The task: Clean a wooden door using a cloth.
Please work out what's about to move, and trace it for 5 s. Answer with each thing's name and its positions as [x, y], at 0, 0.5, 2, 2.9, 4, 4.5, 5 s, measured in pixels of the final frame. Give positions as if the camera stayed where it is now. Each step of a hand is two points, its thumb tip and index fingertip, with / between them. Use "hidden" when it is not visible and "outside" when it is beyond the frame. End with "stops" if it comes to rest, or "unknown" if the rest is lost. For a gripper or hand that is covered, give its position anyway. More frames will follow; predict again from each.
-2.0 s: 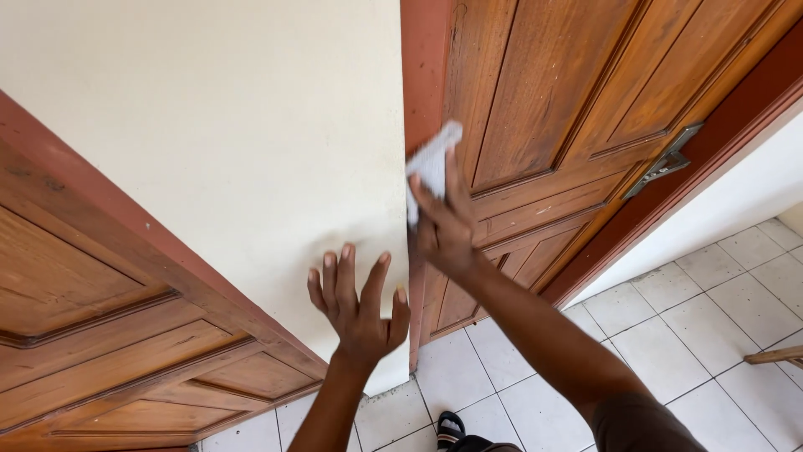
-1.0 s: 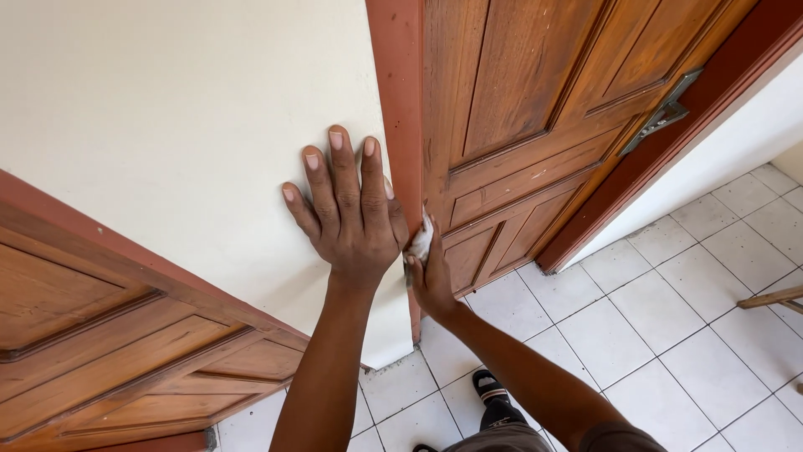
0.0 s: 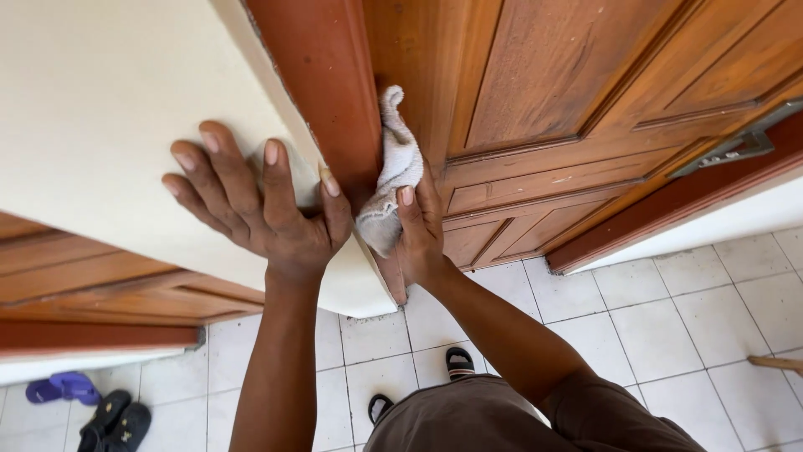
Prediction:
white cleaning cloth: [393, 176] [364, 128] [322, 66] [360, 264] outside outside outside
left hand: [320, 178]/[269, 145] [303, 202]/[261, 140] [294, 203]/[241, 153] [290, 263]/[261, 214] outside outside outside
right hand: [407, 191]/[393, 155] [380, 157]/[371, 93] [289, 102]/outside [374, 284]/[343, 254] outside outside outside

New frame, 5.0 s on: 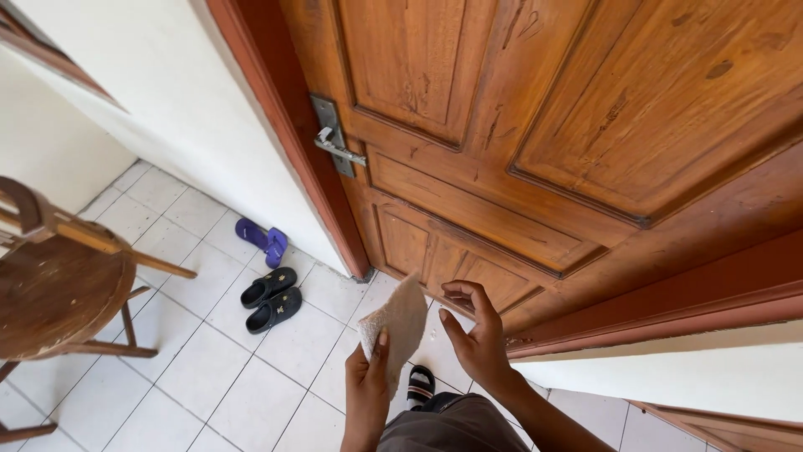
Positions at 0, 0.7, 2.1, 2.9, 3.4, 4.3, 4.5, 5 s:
white cleaning cloth: [397, 326] [451, 230] outside outside outside outside hidden outside
left hand: [384, 336]/[402, 341] [413, 224]/[444, 225] [497, 252]/[502, 274] [533, 277]/[539, 290] [692, 211]/[774, 161] [751, 264]/[774, 180] [744, 265]/[764, 183] [745, 267]/[749, 174]
right hand: [438, 313]/[443, 293] [469, 243]/[485, 229] outside/[782, 138] outside outside outside outside outside

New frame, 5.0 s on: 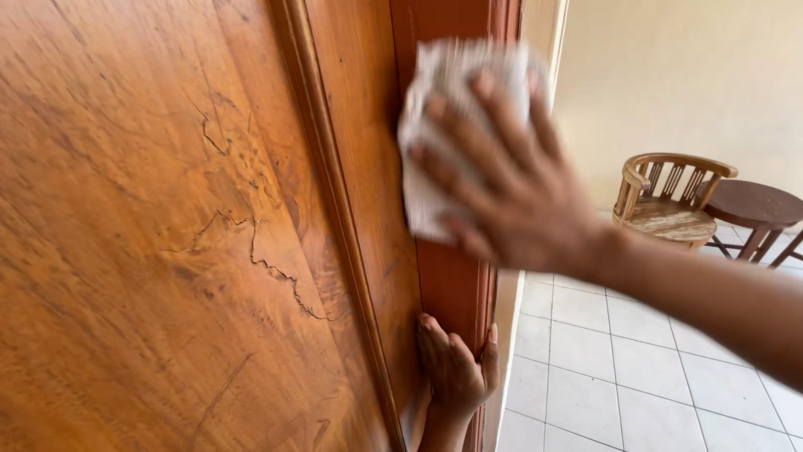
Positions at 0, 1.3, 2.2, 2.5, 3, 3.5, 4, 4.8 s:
white cleaning cloth: [462, 136] [474, 202] [455, 380] [448, 320] [468, 429] [447, 451] [426, 358] [436, 371]
left hand: [493, 338]/[447, 336] [489, 342]/[421, 338] outside outside outside/[434, 445] outside [468, 372]/[428, 353] [448, 364]/[420, 364]
right hand: [439, 239]/[415, 164] [460, 243]/[484, 205] [446, 392]/[459, 374] [445, 351]/[459, 327] [479, 449]/[481, 411] [477, 432]/[460, 419] [512, 362]/[494, 353] [496, 312]/[479, 322]

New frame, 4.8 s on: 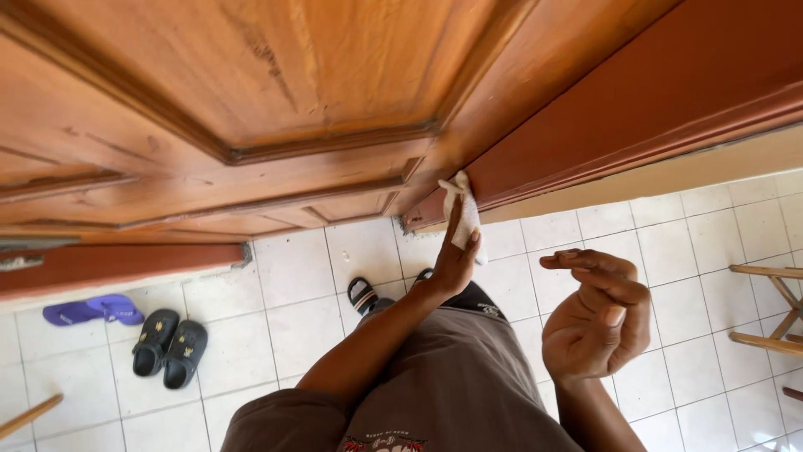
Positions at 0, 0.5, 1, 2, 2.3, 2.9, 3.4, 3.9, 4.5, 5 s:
white cleaning cloth: [464, 213] [439, 216] [410, 255] [410, 261] [419, 271] [431, 246] [430, 260] [409, 258] [408, 277] [407, 274]
left hand: [481, 228]/[464, 187] [452, 224]/[442, 192] [417, 262]/[403, 230] [424, 265]/[405, 247] [420, 274]/[411, 255] [447, 257]/[424, 237] [427, 254]/[416, 241] [416, 250]/[405, 238] [409, 284]/[409, 256] [414, 276]/[405, 254]
right hand: [620, 305]/[581, 273] [544, 300]/[509, 284] [466, 345]/[454, 337] [450, 354]/[445, 345] [444, 401]/[437, 390] [464, 367]/[464, 355] [448, 369]/[427, 352] [450, 359]/[433, 347] [439, 386]/[430, 388] [435, 407]/[423, 411]

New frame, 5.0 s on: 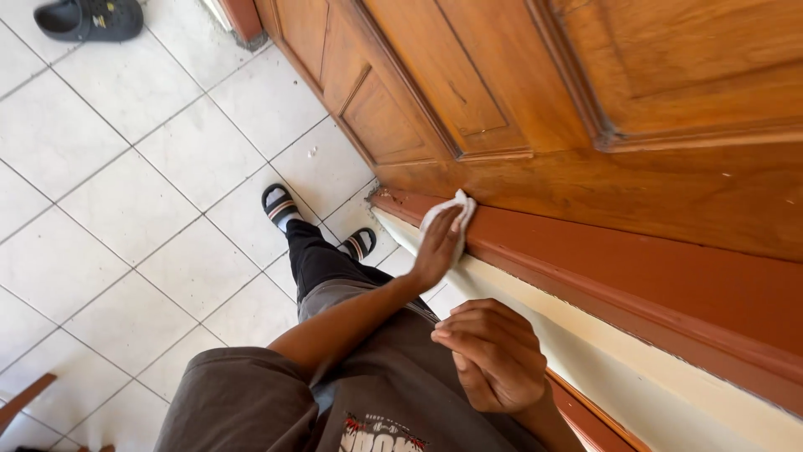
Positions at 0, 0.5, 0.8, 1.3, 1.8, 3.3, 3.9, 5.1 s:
white cleaning cloth: [452, 220] [504, 218] [673, 222] [689, 249] [639, 203] [710, 349] [704, 344] outside
left hand: [461, 228]/[467, 206] [510, 214]/[528, 202] [666, 217]/[704, 207] [678, 280]/[721, 232] [611, 242]/[670, 189] [671, 345]/[684, 314] [715, 284]/[680, 287] [794, 211]/outside
right hand: [454, 338]/[446, 328] [548, 349]/[543, 337] [661, 354]/[660, 341] [705, 331]/[731, 317] [689, 230]/[735, 199] outside/[786, 336] [776, 372]/[766, 370] [763, 298]/[746, 212]

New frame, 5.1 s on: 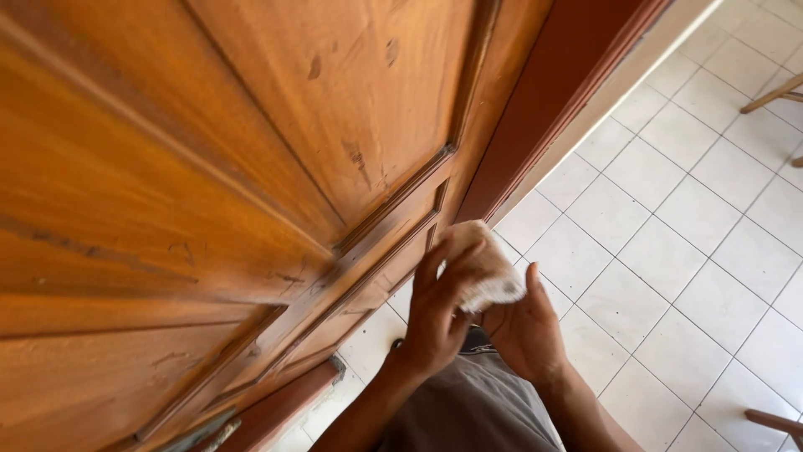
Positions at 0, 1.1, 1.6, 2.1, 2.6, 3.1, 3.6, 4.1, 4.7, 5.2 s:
white cleaning cloth: [482, 266] outside outside outside hidden hidden hidden hidden hidden outside
left hand: [479, 292]/[484, 260] [356, 59]/[350, 9] outside outside outside outside [311, 16]/outside [298, 34]/outside [267, 9]/outside outside
right hand: [521, 267]/[472, 261] outside outside outside unknown

